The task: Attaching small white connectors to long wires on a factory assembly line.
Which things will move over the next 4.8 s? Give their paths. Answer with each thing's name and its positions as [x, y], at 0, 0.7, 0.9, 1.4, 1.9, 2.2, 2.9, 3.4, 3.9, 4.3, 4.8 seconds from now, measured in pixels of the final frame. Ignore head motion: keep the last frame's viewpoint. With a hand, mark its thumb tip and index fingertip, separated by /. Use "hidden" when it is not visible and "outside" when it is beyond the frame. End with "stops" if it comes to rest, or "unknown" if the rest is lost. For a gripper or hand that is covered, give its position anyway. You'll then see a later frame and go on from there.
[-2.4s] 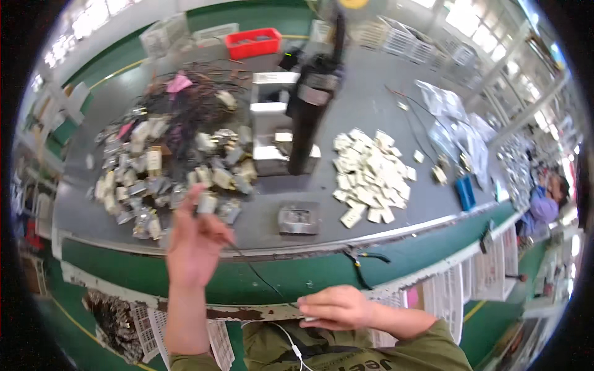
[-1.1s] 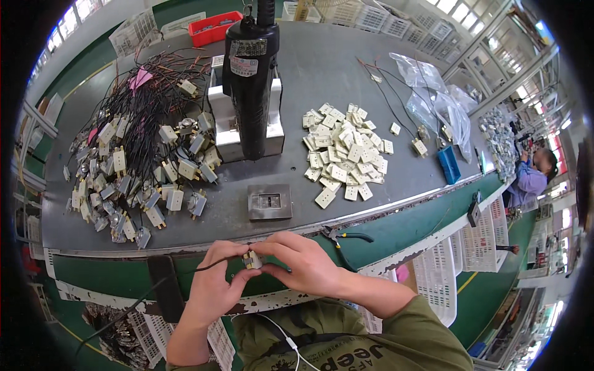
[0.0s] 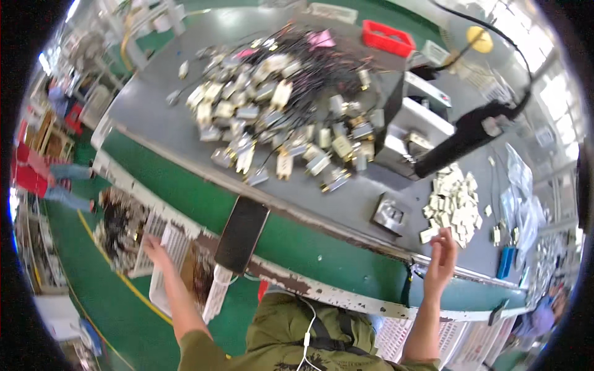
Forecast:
metal switch unit with long black wire: [258, 176] [288, 165] [330, 248] [392, 317] [408, 268] [380, 253] [357, 246] [321, 229] [171, 257] hidden hidden
metal switch unit with long black wire: hidden hidden [251, 196] [251, 196] [251, 196] [251, 196] [251, 196] [251, 196] [251, 196] [251, 196] [332, 289]
small white plastic cover: hidden hidden hidden hidden hidden hidden [362, 246] [395, 250] hidden hidden hidden
left hand: [150, 230]/[151, 230] [289, 171]/[281, 159] [333, 255]/[322, 238] [298, 165]/[315, 152] [310, 187]/[318, 171] [360, 242]/[363, 229] [352, 256]/[358, 222] [320, 238]/[313, 211] [159, 258]/[166, 253] [168, 193]/[164, 186] [325, 253]/[327, 244]
right hand: [436, 245]/[449, 227] [404, 253]/[411, 238] [350, 265]/[342, 236] [384, 325]/[380, 301] [396, 279]/[407, 246] [369, 268]/[376, 239] [363, 261]/[367, 236] [391, 263]/[403, 243] [461, 227]/[479, 213] [434, 237]/[448, 218] [342, 297]/[342, 257]

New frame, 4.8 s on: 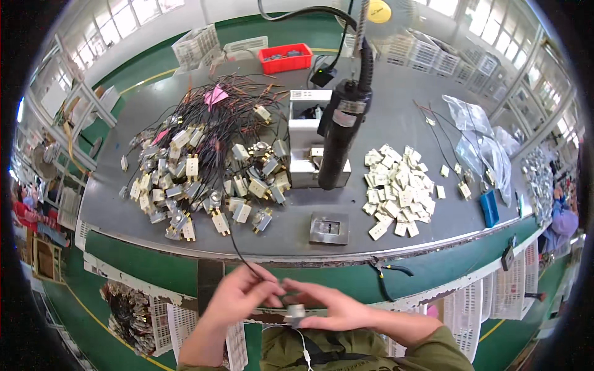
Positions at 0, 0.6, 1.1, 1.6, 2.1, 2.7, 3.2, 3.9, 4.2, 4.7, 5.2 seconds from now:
metal switch unit with long black wire: [295, 313] [341, 269] [318, 267] [307, 268] [278, 268] [190, 335] hidden hidden hidden hidden hidden
metal switch unit with long black wire: [220, 223] [220, 223] [220, 223] [220, 223] [220, 223] [220, 223] [220, 223] [349, 312] [404, 306] [350, 279] [313, 267]
left hand: [270, 286]/[269, 278] [258, 250]/[262, 228] [281, 257]/[276, 230] [301, 279]/[298, 249] [285, 281]/[267, 255] [183, 334]/[193, 329] [221, 236]/[207, 218] [259, 266]/[261, 247] [264, 255]/[266, 249] [280, 279]/[291, 257] [310, 279]/[301, 245]
right hand: [299, 319]/[287, 285] [331, 279]/[325, 252] [314, 285]/[307, 252] [317, 281]/[309, 258] [334, 281]/[332, 260] [406, 215]/[419, 191] [363, 238]/[363, 214] [339, 321]/[321, 307] [402, 318]/[386, 308] [352, 291]/[340, 267] [321, 275]/[313, 252]

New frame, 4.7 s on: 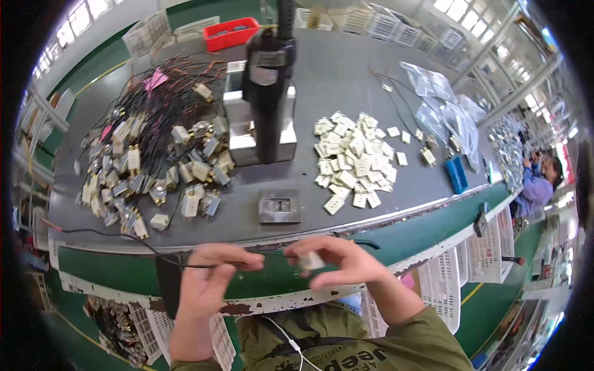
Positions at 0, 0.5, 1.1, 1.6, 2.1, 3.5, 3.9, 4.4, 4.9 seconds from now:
metal switch unit with long black wire: [310, 261] [270, 250] [261, 250] [111, 311] hidden hidden hidden hidden hidden
metal switch unit with long black wire: [190, 205] [190, 205] [190, 205] [190, 205] [190, 205] [209, 229] [238, 263] [371, 309] [417, 289]
left hand: [226, 271]/[237, 244] [265, 264]/[250, 229] [264, 264]/[250, 242] [114, 316]/[111, 312] [143, 321]/[145, 320] [220, 247]/[207, 217] [201, 196]/[191, 175] [188, 204]/[186, 186] [181, 237]/[171, 218]
right hand: [312, 275]/[295, 249] [277, 259]/[264, 235] [273, 260]/[262, 238] [385, 167]/[399, 145] [368, 189]/[374, 165] [216, 220]/[204, 207] [239, 245]/[237, 242] [385, 312]/[358, 301] [426, 298]/[397, 280]

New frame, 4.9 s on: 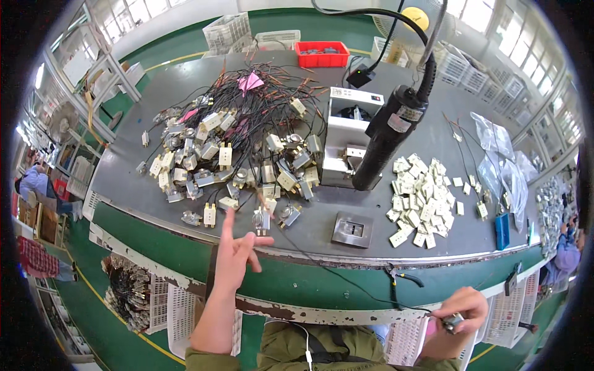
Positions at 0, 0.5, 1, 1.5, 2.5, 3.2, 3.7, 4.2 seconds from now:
metal switch unit with long black wire: [453, 322] [335, 270] [327, 266] [327, 258] [323, 264] [321, 264] [287, 256] [172, 314]
small white plastic cover: hidden [336, 271] [328, 266] [327, 256] [325, 265] [323, 264] [346, 267] hidden
left hand: [252, 234]/[242, 214] [330, 284]/[331, 251] [322, 278]/[322, 243] [308, 255]/[309, 249] [317, 277]/[320, 240] [318, 275]/[317, 251] [286, 271]/[275, 247] [161, 313]/[164, 309]
right hand: [455, 333]/[437, 313] [332, 281]/[333, 257] [336, 276]/[335, 254] [331, 271]/[334, 251] [329, 277]/[328, 255] [329, 275]/[328, 253] [356, 276]/[359, 253] [443, 219]/[458, 199]

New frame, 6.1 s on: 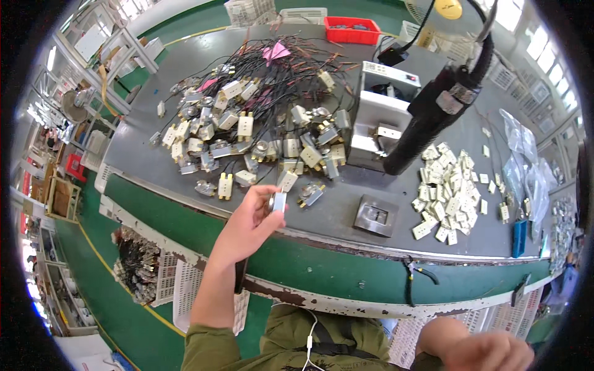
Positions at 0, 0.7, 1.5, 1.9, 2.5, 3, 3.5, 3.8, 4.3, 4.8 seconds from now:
metal switch unit with long black wire: [278, 201] [387, 297] [409, 287] [363, 254] [354, 260] [148, 262] hidden hidden hidden hidden
metal switch unit with long black wire: [245, 126] [245, 126] [245, 126] [245, 126] [245, 126] [245, 126] [245, 126] [245, 126] [264, 202] [379, 304]
left hand: [283, 216]/[280, 194] [294, 190]/[303, 178] [287, 198]/[304, 184] [354, 266]/[355, 235] [338, 267]/[342, 242] [148, 268]/[149, 264] [176, 276]/[181, 275] [202, 207]/[191, 192] [272, 207]/[270, 184] [275, 206]/[285, 182]

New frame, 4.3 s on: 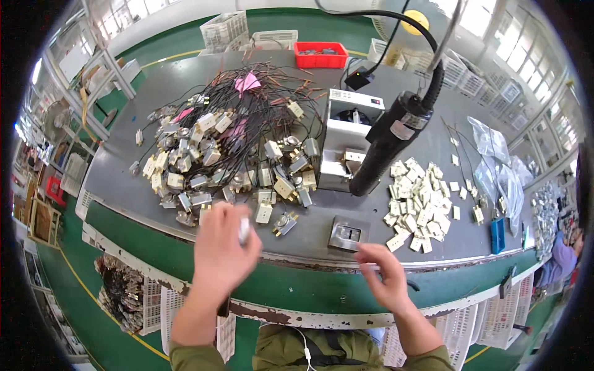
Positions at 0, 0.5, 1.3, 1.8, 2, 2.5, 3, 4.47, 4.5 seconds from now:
metal switch unit with long black wire: [243, 230] [360, 315] [351, 282] [355, 269] [341, 273] [325, 270] [323, 275] hidden hidden
left hand: [250, 233]/[247, 213] [253, 233]/[261, 210] [288, 260]/[305, 243] [229, 241]/[227, 207] [312, 274]/[308, 236] [319, 284]/[319, 242] [311, 282]/[310, 261] [217, 215]/[210, 208] [221, 217]/[214, 210]
right hand: [364, 266]/[363, 242] [353, 313]/[337, 292] [340, 298]/[341, 270] [350, 279]/[346, 255] [339, 284]/[337, 257] [331, 284]/[329, 261] [334, 288]/[335, 264] [372, 265]/[376, 237] [371, 265]/[375, 237]

